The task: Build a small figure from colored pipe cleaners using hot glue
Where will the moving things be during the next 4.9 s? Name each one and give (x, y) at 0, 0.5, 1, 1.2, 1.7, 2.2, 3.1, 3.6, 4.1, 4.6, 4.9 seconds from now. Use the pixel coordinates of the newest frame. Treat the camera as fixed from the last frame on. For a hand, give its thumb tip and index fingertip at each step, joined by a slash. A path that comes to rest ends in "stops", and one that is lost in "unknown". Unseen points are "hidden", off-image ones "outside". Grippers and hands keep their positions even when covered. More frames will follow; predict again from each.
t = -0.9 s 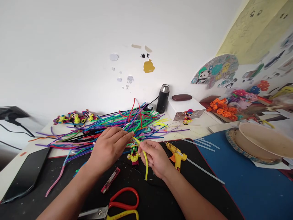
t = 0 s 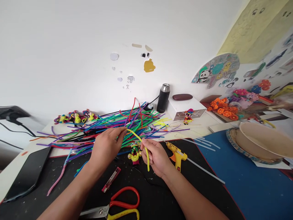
yellow pipe cleaner: (141, 141) (144, 136) (142, 145) (142, 145) (142, 149) (141, 139) (134, 135) (136, 142) (143, 148) (148, 148) (145, 145)
left hand: (126, 132)/(127, 130) (128, 131)/(129, 124) (132, 139)/(136, 136) (133, 139)/(134, 139) (135, 143)/(137, 143) (130, 134)/(130, 135) (117, 126)/(116, 128) (123, 130)/(122, 131) (131, 138)/(130, 139) (132, 138)/(130, 141) (133, 138)/(131, 141)
right hand: (143, 139)/(142, 150) (146, 136)/(146, 146) (142, 139)/(142, 150) (142, 140)/(141, 151) (141, 139)/(140, 152) (144, 137)/(143, 149) (144, 137)/(143, 149) (144, 137)/(136, 149) (145, 138)/(141, 147) (150, 134)/(143, 144) (147, 137)/(144, 145)

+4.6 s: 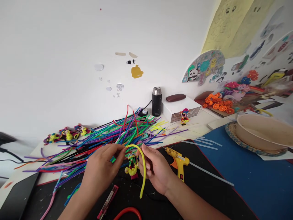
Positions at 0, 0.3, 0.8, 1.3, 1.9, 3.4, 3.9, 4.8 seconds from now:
yellow pipe cleaner: (143, 159) (140, 156) (143, 153) (144, 149) (144, 151) (144, 162) (138, 155) (140, 152)
left hand: (125, 150)/(125, 153) (126, 150)/(126, 154) (128, 150)/(126, 156) (122, 147)/(122, 150) (125, 150)/(125, 151) (132, 158)/(130, 165) (125, 151)/(124, 157) (127, 161)/(125, 166)
right hand: (143, 143)/(138, 156) (140, 148)/(139, 156) (143, 145)/(140, 153) (144, 144)/(143, 152) (144, 144)/(143, 154) (139, 148)/(140, 160) (138, 151)/(136, 165) (138, 148)/(140, 160)

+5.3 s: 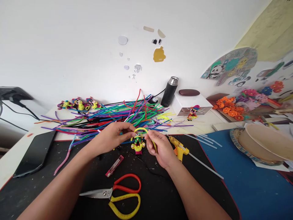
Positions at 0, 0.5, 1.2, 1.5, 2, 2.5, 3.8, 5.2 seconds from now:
yellow pipe cleaner: (147, 132) (147, 136) (147, 137) (145, 137) (147, 136) (147, 135) (142, 138) (148, 131)
left hand: (137, 134)/(136, 136) (138, 135)/(135, 138) (139, 136)/(136, 139) (139, 136)/(137, 139) (139, 137)/(134, 140) (138, 136)/(134, 140) (137, 141)/(133, 145) (138, 137)/(138, 136)
right hand: (149, 130)/(146, 139) (148, 130)/(144, 139) (147, 132)/(143, 140) (145, 133)/(143, 140) (148, 131)/(143, 139) (148, 131)/(143, 139) (144, 135)/(143, 142) (152, 128)/(150, 135)

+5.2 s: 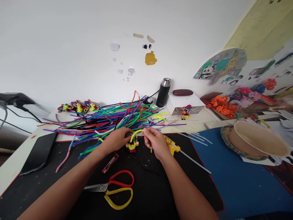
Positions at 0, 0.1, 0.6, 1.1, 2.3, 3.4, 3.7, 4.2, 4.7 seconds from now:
yellow pipe cleaner: (140, 131) (140, 131) (135, 137) (133, 138) (127, 146) (128, 144) (127, 144) (129, 141) (129, 142)
yellow, green and red pipe cleaner figure: (132, 144) (132, 144) (132, 148) (132, 148) (125, 139) (123, 137) stops
left hand: (132, 137)/(133, 136) (133, 137)/(133, 136) (137, 140)/(134, 139) (137, 138)/(135, 138) (127, 128)/(127, 128) (124, 126)/(124, 126) (124, 126)/(124, 125) (125, 124)/(126, 124) (126, 124)/(125, 123)
right hand: (143, 128)/(142, 135) (142, 129)/(141, 136) (138, 134)/(138, 140) (136, 136)/(136, 143) (128, 146)/(129, 150) (131, 141)/(131, 148) (129, 143)/(131, 149) (132, 137)/(137, 150) (131, 138)/(135, 147)

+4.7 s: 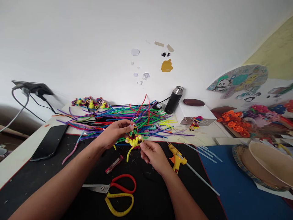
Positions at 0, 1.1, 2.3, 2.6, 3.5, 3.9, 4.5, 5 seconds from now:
yellow pipe cleaner: (137, 145) (138, 148) (139, 145) (138, 145) (136, 145) (137, 145) (141, 142) (141, 141)
yellow, green and red pipe cleaner figure: (134, 139) (137, 139) (141, 136) (140, 136) (140, 137) (140, 137) (137, 135) (135, 133)
left hand: (137, 127)/(135, 126) (141, 127)/(138, 128) (134, 150)/(131, 155) (133, 150)/(130, 154) (135, 145)/(137, 144) (135, 145)/(138, 142) (137, 144)/(138, 140) (136, 141)/(136, 137)
right hand: (140, 142)/(142, 152) (140, 144)/(140, 151) (141, 142)/(141, 148) (140, 143)/(140, 149) (138, 144)/(142, 152) (139, 144)/(142, 152) (140, 141)/(139, 145) (140, 141)/(140, 144)

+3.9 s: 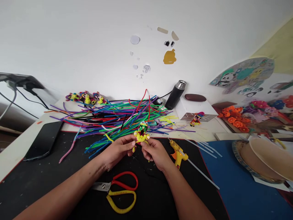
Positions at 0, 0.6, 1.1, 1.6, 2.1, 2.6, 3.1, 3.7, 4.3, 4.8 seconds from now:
yellow pipe cleaner: (138, 142) (143, 139) (142, 138) (140, 138) (142, 136) (142, 139) stops
yellow, green and red pipe cleaner figure: (141, 134) (138, 133) (136, 130) (137, 130) (135, 128) (137, 130) stops
left hand: (136, 143)/(139, 139) (138, 141)/(139, 138) (137, 139)/(137, 134) (136, 137)/(137, 134) (134, 136)/(133, 135) (136, 138)/(137, 136) stops
right hand: (140, 142)/(144, 149) (141, 139)/(140, 142) (142, 139)/(141, 141) (144, 137)/(144, 144) (141, 140)/(143, 145) (139, 142)/(140, 146) (137, 144)/(139, 146) (138, 143)/(140, 147) stops

